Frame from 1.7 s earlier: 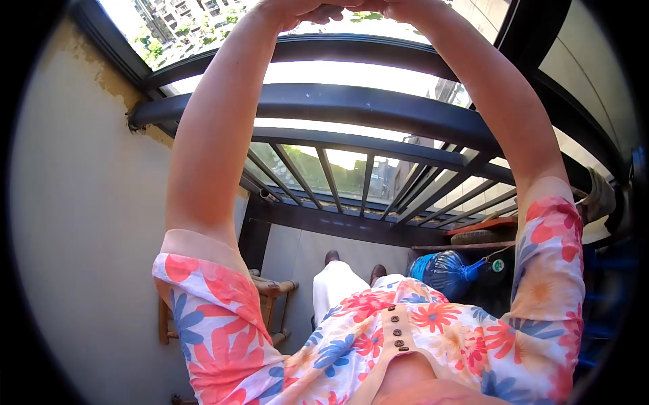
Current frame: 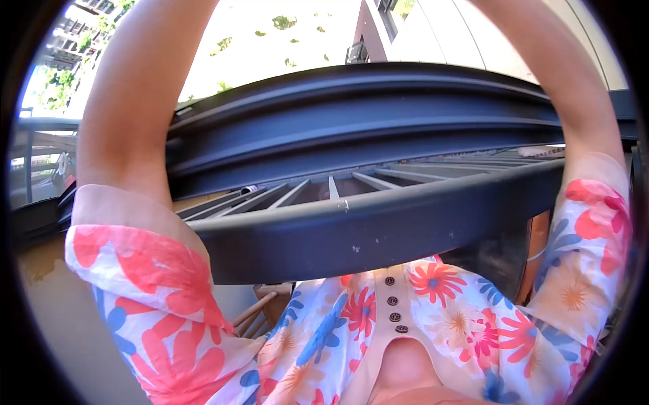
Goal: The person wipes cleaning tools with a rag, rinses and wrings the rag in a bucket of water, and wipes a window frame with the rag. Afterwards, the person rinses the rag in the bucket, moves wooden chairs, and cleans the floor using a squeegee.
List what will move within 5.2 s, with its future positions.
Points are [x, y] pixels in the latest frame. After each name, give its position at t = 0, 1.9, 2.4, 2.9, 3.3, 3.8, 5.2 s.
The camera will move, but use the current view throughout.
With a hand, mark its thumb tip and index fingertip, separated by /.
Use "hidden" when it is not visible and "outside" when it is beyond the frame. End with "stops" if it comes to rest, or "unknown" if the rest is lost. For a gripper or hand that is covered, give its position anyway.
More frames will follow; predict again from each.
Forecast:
gray-purple rag: hidden hidden [496, 325] [498, 328] [490, 338] [505, 318] [471, 289]

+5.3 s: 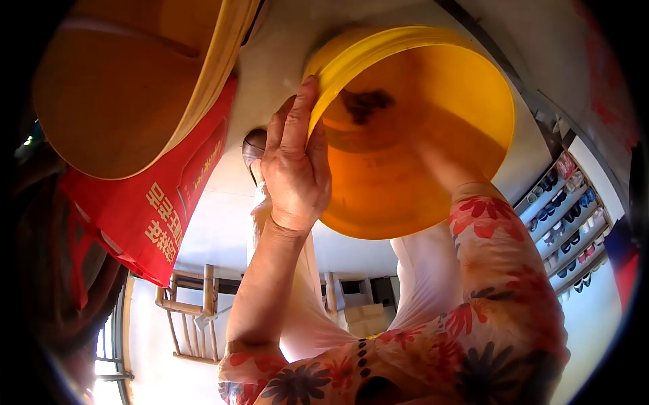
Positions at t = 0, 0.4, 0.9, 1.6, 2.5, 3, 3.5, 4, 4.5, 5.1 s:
gray-purple rag: [365, 104] [385, 68] [390, 66] [398, 62] [380, 95] [371, 112] [460, 242] [444, 210] [435, 234] outside
bright yellow plastic bucket: [408, 132] [403, 131] [406, 133] [410, 132] [405, 130] [412, 135] [433, 174] [404, 135] [408, 161] hidden
right hand: [360, 118]/[349, 104] [377, 67]/[374, 53] [337, 99]/[333, 84] [368, 70]/[367, 58] [325, 116]/[321, 105] [378, 108]/[379, 107] [462, 254]/[449, 244] [445, 187]/[446, 184] [447, 216]/[448, 212] outside/[518, 404]

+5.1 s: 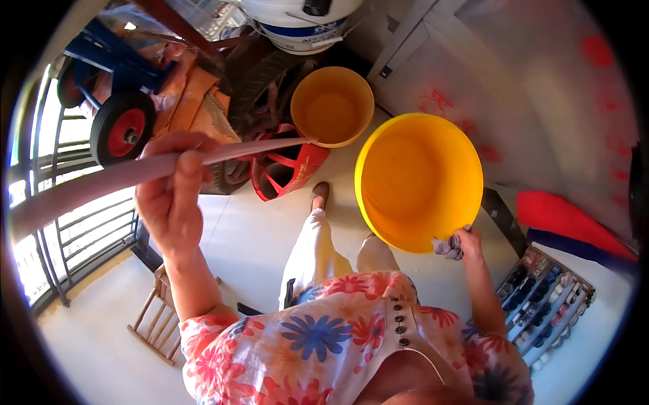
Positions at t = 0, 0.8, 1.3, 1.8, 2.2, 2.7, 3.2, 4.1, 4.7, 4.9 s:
gray-purple rag: [447, 247] [403, 169] [401, 149] [397, 160] [396, 161] [395, 157] [394, 140] [447, 174] [441, 167] [440, 167]
bright yellow plastic bucket: [419, 182] [350, 123] [350, 106] [359, 107] [360, 113] [357, 114] [334, 104] stops
long pink pole: [167, 165] [148, 243] [163, 249] [170, 243] [173, 240] [172, 231] [137, 227] [368, 3] stops
left hand: [191, 152]/[201, 145] [107, 239]/[110, 226] [124, 230]/[124, 219] [132, 223]/[131, 215] [138, 224]/[140, 219] [139, 229]/[141, 220] [69, 299]/[60, 251] [381, 39]/[371, 43] [382, 19]/[373, 20] [385, 27]/[371, 12]
right hand: [454, 231]/[453, 230] [403, 148]/[402, 145] [398, 132]/[398, 131] [395, 144]/[389, 146] [392, 146]/[389, 150] [388, 138]/[387, 143] [388, 128]/[397, 131] [443, 160]/[446, 163] [439, 153]/[442, 158] [437, 153]/[441, 158]

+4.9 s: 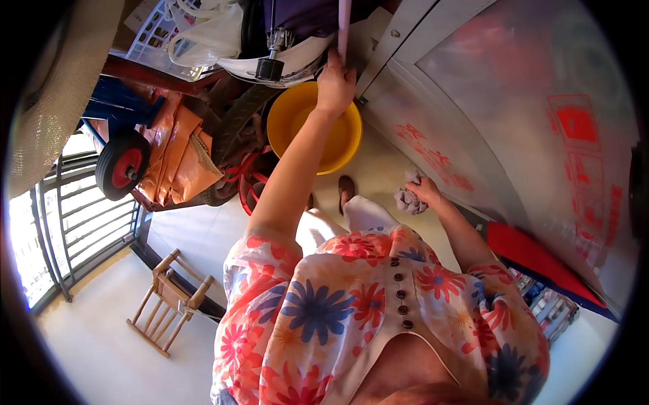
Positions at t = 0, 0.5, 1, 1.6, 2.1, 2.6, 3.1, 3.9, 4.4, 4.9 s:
gray-purple rag: [410, 197] [413, 192] [409, 186] [350, 169] [314, 217] [279, 245] [334, 300] [246, 314] [217, 322] [173, 310]
long pink pole: [344, 30] [346, 59] [346, 59] [346, 59] [346, 59] [346, 59] [346, 59] hidden hidden hidden
left hand: [350, 68]/[337, 51] [313, 134]/[307, 118] [309, 171]/[304, 161] [337, 157]/[349, 155] [280, 223]/[285, 220] [232, 234]/[238, 229] [308, 304]/[307, 291] [236, 307]/[251, 310] [210, 308]/[221, 305] [172, 311]/[176, 307]
right hand: [407, 185]/[412, 188] [408, 181]/[412, 181] [404, 172]/[407, 175] [354, 150]/[350, 154] [359, 192]/[354, 186] [348, 247]/[334, 230] [352, 311]/[345, 299] [248, 326]/[243, 321] [222, 335]/[217, 328] [173, 308]/[172, 298]

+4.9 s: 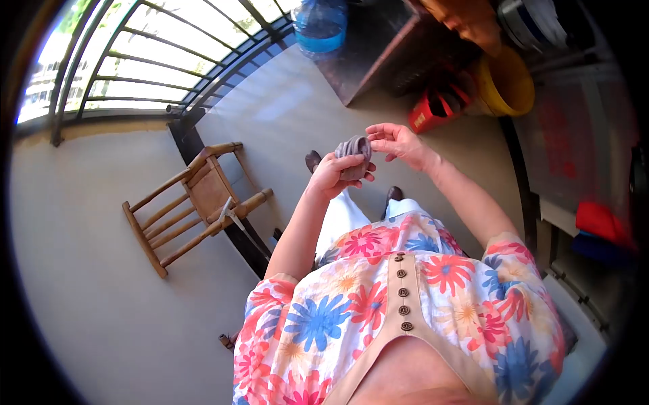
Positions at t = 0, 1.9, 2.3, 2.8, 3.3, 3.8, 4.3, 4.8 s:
gray-purple rag: [353, 157] hidden hidden hidden hidden hidden outside [371, 55]

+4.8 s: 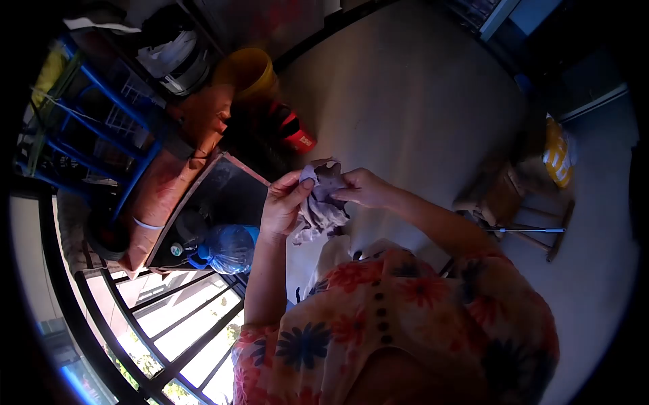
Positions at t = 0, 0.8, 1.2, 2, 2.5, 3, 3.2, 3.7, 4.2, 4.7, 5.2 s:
gray-purple rag: [321, 200] [396, 74] [386, 71] [477, 68] [540, 122] [567, 143] stops
left hand: [305, 182]/[309, 171] [361, 68]/[358, 61] [359, 69]/[355, 69] [480, 54]/[479, 58] [453, 58]/[450, 60] [494, 59]/[491, 61] [490, 65]/[488, 67] [481, 65]/[479, 65] [510, 131]/[506, 131] [499, 141]/[496, 141] [492, 155]/[490, 155]
right hand: [335, 197]/[332, 192] [418, 47]/[415, 51] [408, 61]/[408, 62] [489, 62]/[483, 64] [554, 123]/[552, 127] [572, 143]/[575, 151] [565, 155]/[565, 159] [540, 215]/[537, 218] [494, 253]/[490, 254] [464, 259]/[461, 262] [457, 271]/[451, 270]

